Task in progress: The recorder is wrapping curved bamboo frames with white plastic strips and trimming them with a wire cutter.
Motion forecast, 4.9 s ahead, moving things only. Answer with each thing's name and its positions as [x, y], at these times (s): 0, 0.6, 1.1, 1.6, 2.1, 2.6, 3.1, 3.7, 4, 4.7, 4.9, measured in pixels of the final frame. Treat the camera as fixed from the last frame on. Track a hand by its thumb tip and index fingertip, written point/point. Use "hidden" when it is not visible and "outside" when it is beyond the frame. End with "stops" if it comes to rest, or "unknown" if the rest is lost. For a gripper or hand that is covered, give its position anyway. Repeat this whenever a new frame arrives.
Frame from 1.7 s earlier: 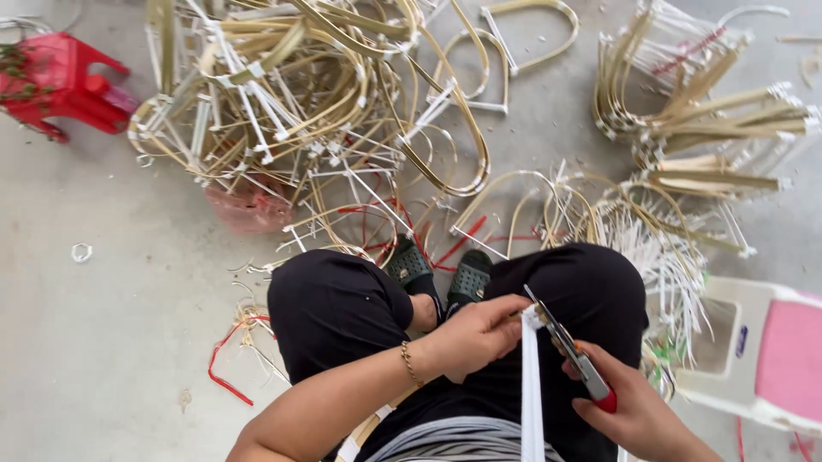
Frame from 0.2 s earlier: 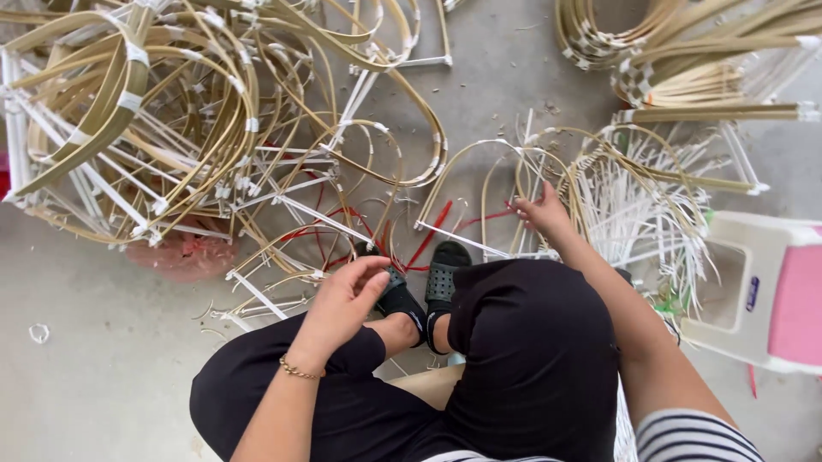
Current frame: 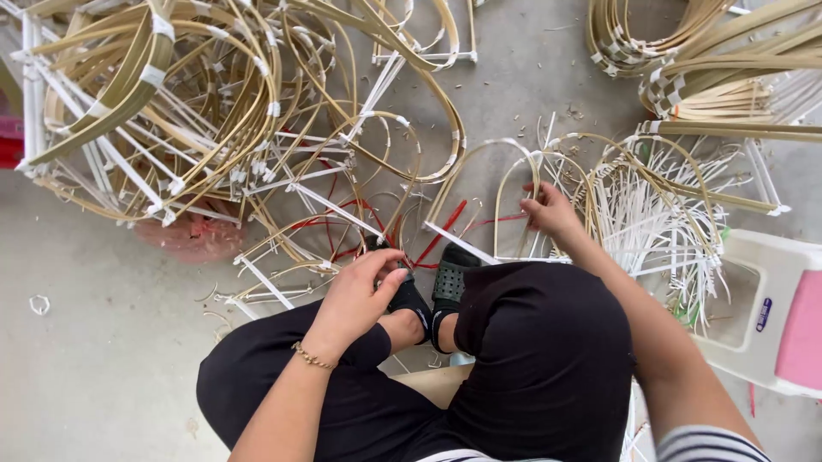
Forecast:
U-shaped bamboo frame with white crossbar: [485, 195] [427, 367] [402, 373] [385, 297] [419, 349] [415, 351] [405, 315] [445, 325] [465, 336] [456, 360] [450, 352]
left hand: [402, 275]/[400, 254] [352, 413]/[360, 364] [344, 433]/[344, 388] [282, 363]/[289, 328] [352, 416]/[350, 362] [343, 416]/[349, 380] outside [324, 331]/[298, 288] [324, 316]/[334, 297] [316, 320]/[329, 292] [284, 359]/[295, 292]
right hand: [522, 203]/[525, 192] [469, 398]/[455, 346] [418, 401]/[414, 366] [413, 407]/[427, 371] [465, 380]/[445, 342] [437, 387]/[435, 353] [545, 299]/[492, 272] [554, 336]/[529, 369] [560, 387]/[538, 410] outside [567, 429]/[532, 444]

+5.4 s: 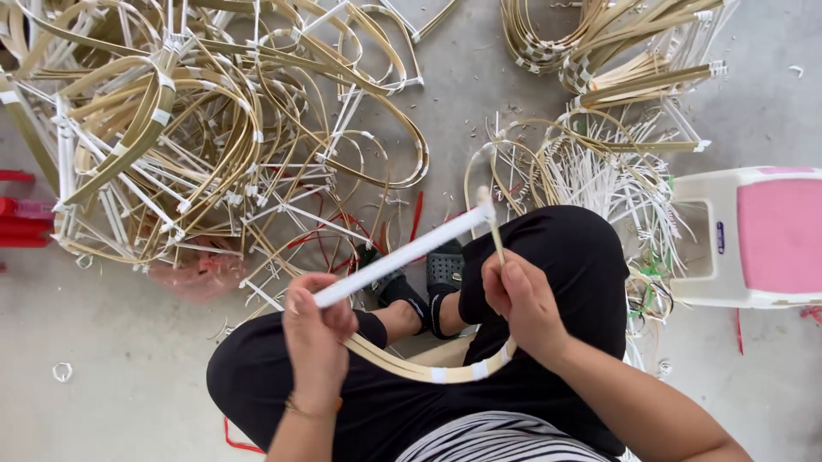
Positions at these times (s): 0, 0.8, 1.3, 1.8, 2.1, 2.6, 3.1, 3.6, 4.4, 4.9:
U-shaped bamboo frame with white crossbar: [417, 308] [271, 76] stops
U-shaped bamboo frame with white crossbar: [507, 184] [509, 189] [421, 142] [461, 275] [412, 271] [473, 291] [495, 271] [493, 274] [439, 303] [396, 244]
left hand: [296, 291]/[335, 283] [339, 252]/[332, 239] [343, 215]/[284, 168] [300, 269]/[269, 225] [330, 259]/[345, 234] [349, 263]/[356, 233] [343, 258]/[351, 229] [350, 260]/[352, 233] [327, 260]/[349, 235] [324, 268]/[316, 246]
right hand: [515, 265]/[492, 287] [543, 197]/[558, 183] [477, 123]/[463, 105] [439, 218]/[371, 243] [368, 258]/[358, 235] [368, 253]/[362, 244] [369, 248]/[361, 239] [364, 259]/[368, 252] [441, 204]/[428, 209] [458, 242]/[436, 215]

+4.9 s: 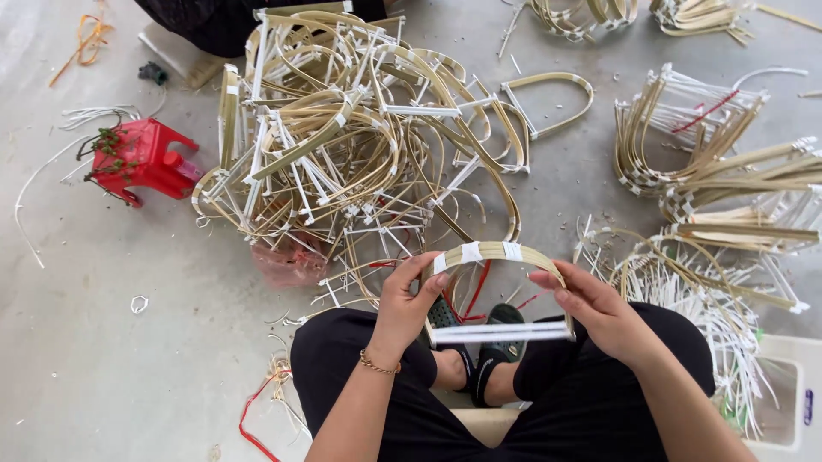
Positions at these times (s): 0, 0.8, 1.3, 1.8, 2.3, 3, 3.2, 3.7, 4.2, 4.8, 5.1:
U-shaped bamboo frame with white crossbar: [495, 282] [482, 305] [470, 292] [494, 316] [475, 331] [472, 250] [507, 298] [491, 319] [468, 345] [462, 342] [436, 351]
left hand: [444, 274]/[441, 256] [453, 305]/[456, 279] [437, 290]/[433, 269] [449, 291]/[422, 246] [457, 331]/[455, 303] [479, 363]/[493, 354] [497, 407]/[502, 386] [419, 276]/[407, 249] [400, 269]/[408, 270] [406, 271]/[415, 267] [406, 273]/[408, 264]
right hand: [559, 295]/[542, 268] [509, 303]/[505, 273] [505, 290]/[501, 273] [543, 319]/[530, 300] [496, 320]/[492, 292] [587, 255]/[527, 254] [603, 252]/[559, 254] [590, 285]/[572, 314] [559, 395]/[536, 413] [542, 402]/[523, 420] [568, 380]/[551, 346]

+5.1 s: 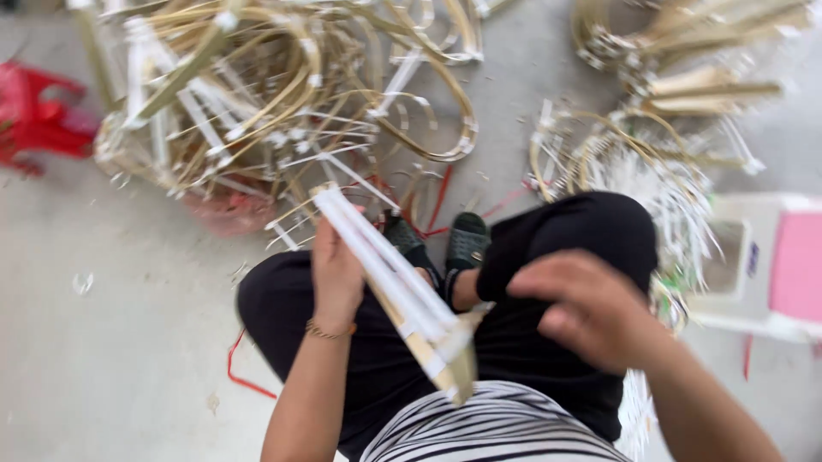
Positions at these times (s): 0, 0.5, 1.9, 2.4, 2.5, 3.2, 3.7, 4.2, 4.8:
red-handled cutter: hidden hidden [635, 267] [599, 319] [599, 323] [563, 350] [601, 277] [578, 300] [566, 390]
U-shaped bamboo frame with white crossbar: [405, 302] [350, 273] [376, 313] [407, 402] [395, 413] [386, 442] [378, 428] [380, 416] [379, 408]
left hand: [357, 223]/[359, 212] [369, 213]/[385, 226] [413, 256]/[421, 271] [478, 330]/[480, 340] [468, 338]/[476, 348] [461, 364]/[467, 370] [449, 344]/[455, 354] [437, 323]/[445, 327] [386, 293]/[386, 270]
right hand: [540, 322]/[522, 286] [607, 326]/[631, 311] [640, 300]/[665, 265] [600, 367]/[573, 307] [604, 376]/[565, 295] [567, 368]/[530, 308] [592, 332]/[576, 286] [628, 331]/[598, 275] [507, 339]/[489, 335]

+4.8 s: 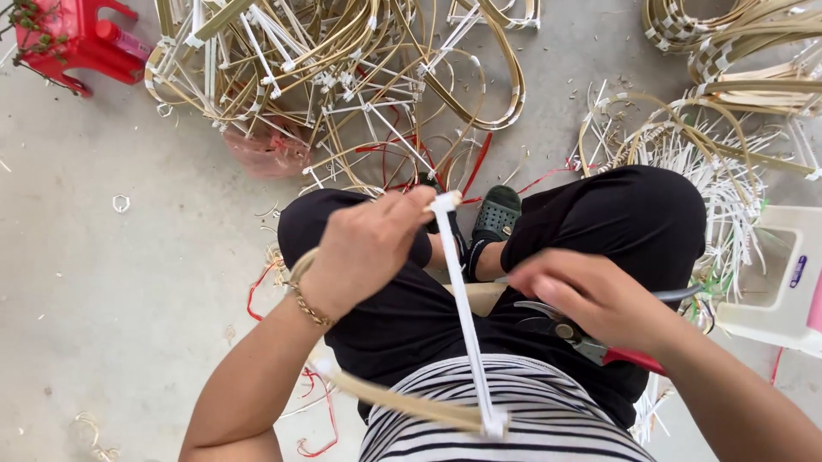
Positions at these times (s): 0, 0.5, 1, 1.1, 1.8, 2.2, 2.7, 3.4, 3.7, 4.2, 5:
red-handled cutter: [593, 341] [589, 337] [646, 273] [631, 266] [531, 321] [610, 282] [541, 320] [596, 297] [604, 305] [602, 277] hidden
U-shaped bamboo frame with white crossbar: [405, 327] [388, 298] [397, 358] [409, 363] [418, 363] [412, 357] [419, 360] [424, 358] [434, 355] [453, 347] outside
left hand: [424, 219]/[428, 193] [384, 200]/[385, 178] [475, 270]/[494, 266] [478, 271]/[486, 277] [479, 277]/[475, 285] [479, 262]/[488, 267] [489, 277]/[499, 279] [508, 266]/[513, 293] [527, 267]/[531, 298] [531, 248]/[526, 275] [396, 120]/[409, 126]
right hand: [538, 285]/[518, 282] [592, 381]/[602, 314] [622, 306]/[629, 280] [604, 310]/[613, 287] [545, 365]/[545, 343] [584, 340]/[590, 324] [559, 362]/[563, 340] [615, 357]/[596, 264] [626, 365]/[602, 267] [613, 318]/[592, 264] [614, 265]/[631, 252]

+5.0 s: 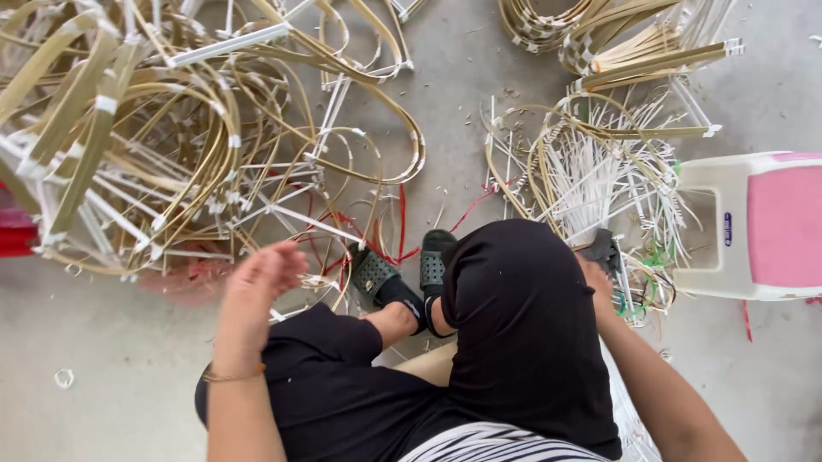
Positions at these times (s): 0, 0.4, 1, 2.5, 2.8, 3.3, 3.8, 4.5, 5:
U-shaped bamboo frame with white crossbar: [539, 154] [539, 154] [360, 230] [327, 321] [339, 368] [327, 384] [316, 323] [392, 377] [403, 400]
left hand: [274, 255]/[293, 248] [345, 265]/[341, 253] [268, 300]/[225, 243] [300, 402]/[302, 362] [306, 383]/[296, 338] [298, 392]/[303, 351] [373, 439]/[358, 416] [299, 348]/[292, 317] [291, 346]/[308, 315]
right hand: [564, 271]/[577, 252] [563, 177]/[596, 182] [462, 253]/[454, 249] [385, 334]/[366, 290] [399, 346]/[371, 308] [373, 358]/[365, 333] [476, 233]/[418, 257] [497, 294]/[488, 330] [515, 410]/[506, 426]

